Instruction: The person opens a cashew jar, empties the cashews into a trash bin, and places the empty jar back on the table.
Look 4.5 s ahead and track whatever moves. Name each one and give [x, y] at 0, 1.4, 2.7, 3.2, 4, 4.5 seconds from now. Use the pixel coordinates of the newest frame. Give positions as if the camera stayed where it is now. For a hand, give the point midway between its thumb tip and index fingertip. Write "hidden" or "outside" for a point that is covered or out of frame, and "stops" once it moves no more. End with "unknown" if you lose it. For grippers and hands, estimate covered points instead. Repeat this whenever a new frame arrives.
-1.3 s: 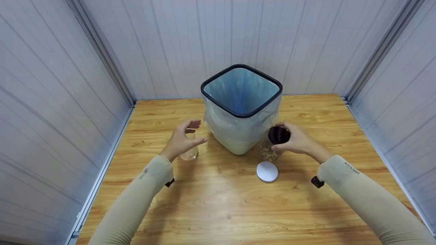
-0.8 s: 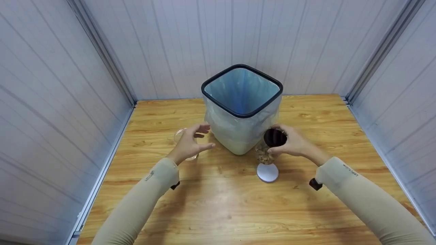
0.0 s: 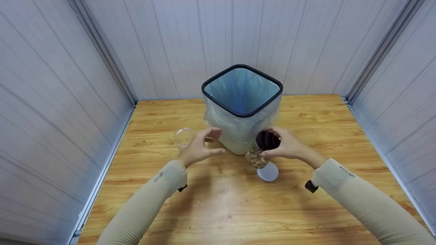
clear jar of cashews: [260, 154] [242, 154] [233, 154] stops
black jar lid: [268, 140] [254, 143] [242, 146] [241, 146] [243, 147] [243, 150]
left hand: [222, 140] [237, 150] [235, 156] stops
right hand: [259, 141] [246, 143] [234, 146] [232, 146] [235, 146] [235, 150]

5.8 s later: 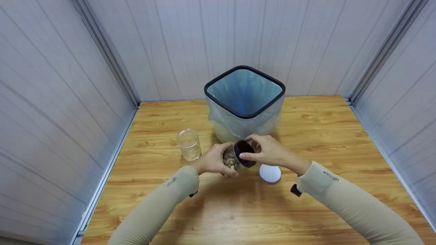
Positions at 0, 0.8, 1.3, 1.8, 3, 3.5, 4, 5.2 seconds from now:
black jar lid: [245, 153] [246, 155] [245, 154] [246, 154] [245, 153] [247, 152] [251, 150] [266, 149]
right hand: [241, 148] [241, 156] [240, 149] [241, 152] [240, 149] [241, 150] [246, 148] [259, 146]

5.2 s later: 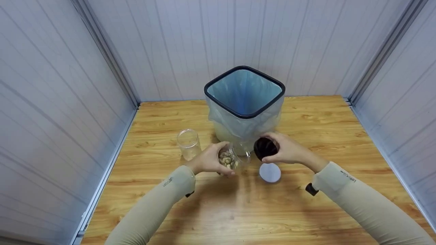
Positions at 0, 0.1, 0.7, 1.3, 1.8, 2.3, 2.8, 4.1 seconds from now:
clear jar of cashews: [234, 156] [234, 156] [233, 155] [233, 154] [233, 154] [232, 154] [231, 154] [228, 148]
black jar lid: [266, 149] [267, 149] [276, 145] [284, 146] [291, 148] [295, 151] [296, 154] [297, 155]
right hand: [259, 146] [260, 146] [269, 143] [278, 143] [285, 144] [289, 147] [293, 149] [292, 152]

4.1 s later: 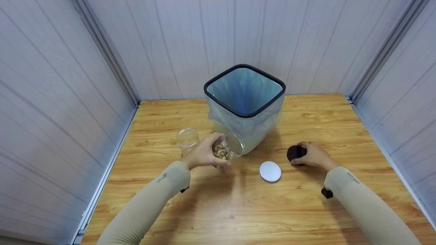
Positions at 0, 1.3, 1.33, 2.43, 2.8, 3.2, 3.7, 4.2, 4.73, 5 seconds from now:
right hand: [292, 151] [294, 129] [294, 128] [292, 108] [293, 102] [292, 95] [290, 90] [285, 86] [279, 82] [276, 81]

